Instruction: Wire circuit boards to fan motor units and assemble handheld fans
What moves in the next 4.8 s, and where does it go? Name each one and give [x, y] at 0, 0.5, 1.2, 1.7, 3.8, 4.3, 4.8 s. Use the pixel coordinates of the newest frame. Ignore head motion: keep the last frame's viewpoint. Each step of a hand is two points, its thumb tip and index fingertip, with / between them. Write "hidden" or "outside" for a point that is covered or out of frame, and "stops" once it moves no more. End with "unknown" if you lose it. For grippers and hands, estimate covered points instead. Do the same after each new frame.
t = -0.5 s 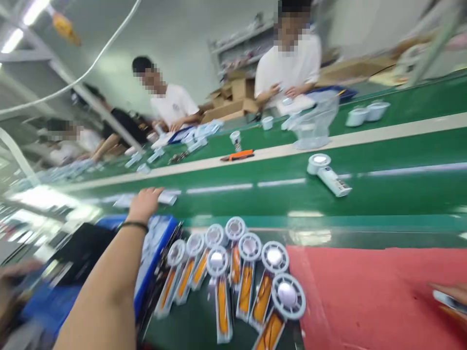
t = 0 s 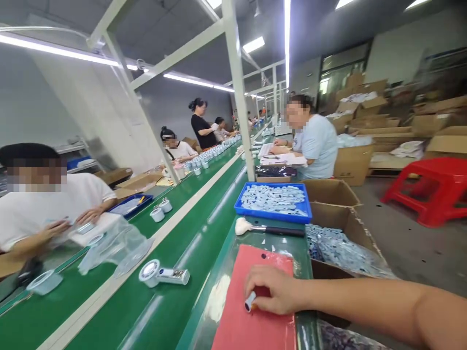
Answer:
light blue handheld fan: hidden [206, 340] outside outside [161, 285] stops
light blue plastic cover strip: [250, 300] [253, 269] [262, 308] [275, 315] hidden hidden hidden
right hand: [251, 302]/[246, 301] [256, 274]/[253, 273] [266, 303]/[264, 306] [280, 320]/[263, 319] unknown

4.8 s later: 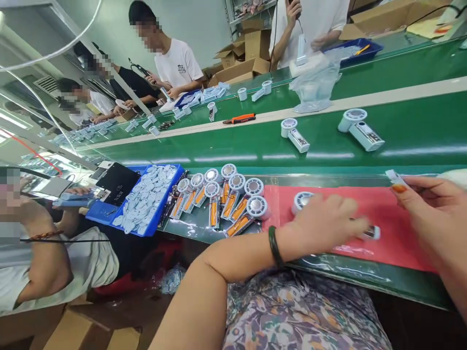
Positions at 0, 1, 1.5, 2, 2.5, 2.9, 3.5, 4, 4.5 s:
light blue handheld fan: [336, 216] [327, 223] [334, 228] [331, 224] [329, 226] [331, 225] [287, 129] [289, 144] [289, 144]
light blue plastic cover strip: [396, 180] hidden hidden [344, 223] [337, 226] [342, 225] hidden hidden hidden
left hand: [364, 229]/[364, 226] [332, 217]/[335, 217] [337, 222]/[336, 225] [333, 229]/[336, 226] [326, 228]/[333, 224] [313, 219]/[323, 215] [282, 134]/[295, 132] [312, 303]/[322, 291] outside/[168, 347]

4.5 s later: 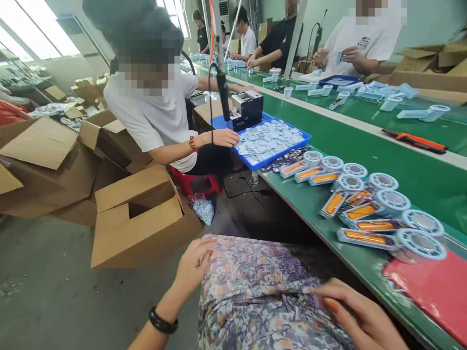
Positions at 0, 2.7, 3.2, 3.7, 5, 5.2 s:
small black circuit board: hidden [240, 186] [232, 222] [263, 263] [432, 287] [438, 270]
open fan unit with orange battery: [394, 242] [394, 242] [394, 242] [394, 242] outside outside
right hand: [330, 307]/[316, 301] [238, 186]/[239, 187] [230, 218]/[230, 219] [269, 270]/[263, 260] outside outside

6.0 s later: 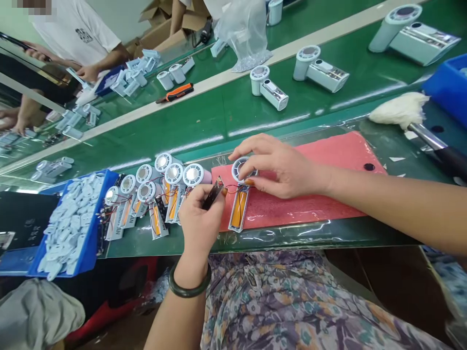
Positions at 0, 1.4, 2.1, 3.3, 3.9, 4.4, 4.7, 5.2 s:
small black circuit board: [212, 194] [202, 209] [222, 204] [208, 204] [212, 192] [222, 199] [224, 198] [228, 199]
open fan unit with orange battery: [241, 193] [238, 200] stops
left hand: [223, 193]/[219, 198] [196, 202]/[213, 195] [227, 205]/[219, 209] [227, 198]/[208, 191] [230, 190]/[209, 179] [220, 199]/[217, 189] [227, 201]/[221, 189] [232, 205]/[227, 191]
right hand: [249, 179]/[243, 183] [235, 189]/[235, 196] [235, 191]/[236, 197] [235, 190]/[235, 195] [234, 191]/[232, 192] [237, 185]/[237, 191] stops

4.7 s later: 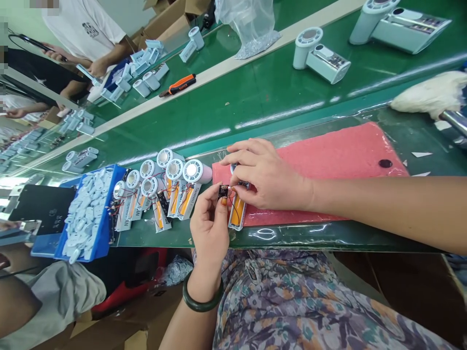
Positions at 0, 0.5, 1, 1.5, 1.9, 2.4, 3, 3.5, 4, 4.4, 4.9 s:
small black circuit board: [223, 194] [226, 196] [226, 193] [228, 193] [225, 193] [225, 194] [227, 195] [228, 196] [219, 205] [236, 214] [235, 215]
open fan unit with orange battery: [239, 198] [239, 196] [240, 197] [241, 197] [241, 197] [242, 198] [242, 198] [243, 198] [242, 190] [241, 196] [238, 194]
left hand: [225, 198]/[220, 186] [231, 202]/[225, 188] [228, 200]/[220, 185] [227, 199]/[224, 188] [231, 197]/[220, 186] [227, 195]/[223, 188] [229, 196]/[226, 190] [232, 195]/[229, 189] [228, 207]/[217, 190] [231, 219]/[237, 213] [234, 220]/[241, 212]
right hand: [235, 182]/[235, 188] [237, 182]/[238, 188] [236, 181]/[235, 187] [235, 182]/[232, 189] [234, 181]/[233, 187] [235, 184]/[233, 191] [236, 184]/[236, 192] [234, 181]/[232, 189] [244, 153]/[238, 159] [238, 173]/[230, 179] [224, 188]/[225, 192]

